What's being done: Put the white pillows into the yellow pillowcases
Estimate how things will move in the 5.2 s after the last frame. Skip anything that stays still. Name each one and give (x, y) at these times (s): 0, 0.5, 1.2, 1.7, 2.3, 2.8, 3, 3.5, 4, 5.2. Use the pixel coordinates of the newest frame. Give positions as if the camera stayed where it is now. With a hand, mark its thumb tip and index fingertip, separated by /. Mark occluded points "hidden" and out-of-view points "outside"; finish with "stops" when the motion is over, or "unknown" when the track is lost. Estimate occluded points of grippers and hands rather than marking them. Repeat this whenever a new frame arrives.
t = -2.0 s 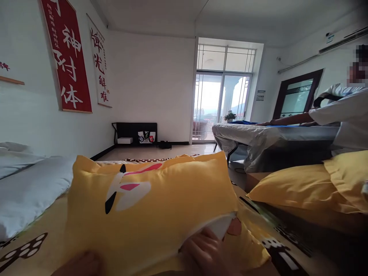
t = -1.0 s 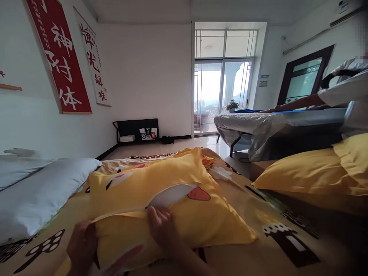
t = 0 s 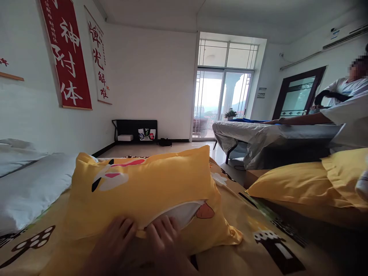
pillow in yellow rabbit-print pillowcase: (144, 203) (140, 205) (140, 206) (140, 207) (139, 207) (138, 205) (136, 206) (134, 207) (137, 203) (152, 206)
left hand: (125, 235)/(137, 228) (115, 250)/(135, 249) (115, 258)/(133, 258) (117, 254)/(132, 256) (201, 244)/(200, 230) (198, 240)/(200, 236) (200, 242)/(201, 238) (198, 237)/(198, 241) (196, 229)/(196, 233) (95, 205)/(97, 207)
right hand: (155, 229)/(150, 237) (185, 235)/(176, 236) (174, 252)/(166, 252) (205, 237)/(197, 235) (211, 248)/(204, 245) (217, 236)/(214, 238) (217, 230)/(215, 236) (222, 225)/(223, 235) (222, 225)/(219, 222) unknown

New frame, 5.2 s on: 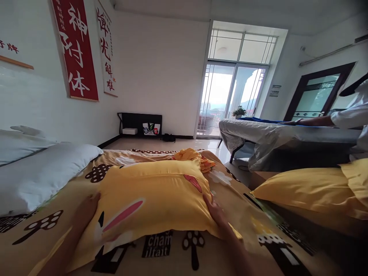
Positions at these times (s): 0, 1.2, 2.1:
pillow in yellow rabbit-print pillowcase: (154, 199) (164, 220) (160, 216)
left hand: (100, 194)/(101, 196) (102, 193)/(104, 181) (127, 178)/(128, 175)

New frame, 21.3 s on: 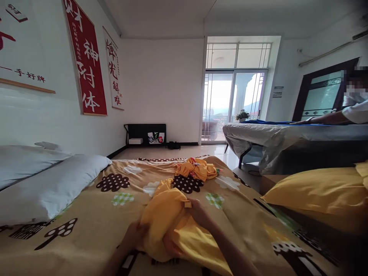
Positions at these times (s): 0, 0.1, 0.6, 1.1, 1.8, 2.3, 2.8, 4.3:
empty yellow pillowcase: (175, 226) (176, 225) (174, 222) (171, 225) (172, 222) (172, 214) (173, 223) (165, 184)
left hand: (150, 223)/(148, 229) (150, 222)/(149, 228) (148, 221)/(148, 229) (149, 223)/(147, 235) (147, 221)/(146, 233) (146, 219)/(148, 228) (148, 222)/(147, 232) (106, 108)/(95, 115)
right hand: (185, 209)/(181, 210) (185, 206)/(182, 209) (192, 210)/(193, 219) stops

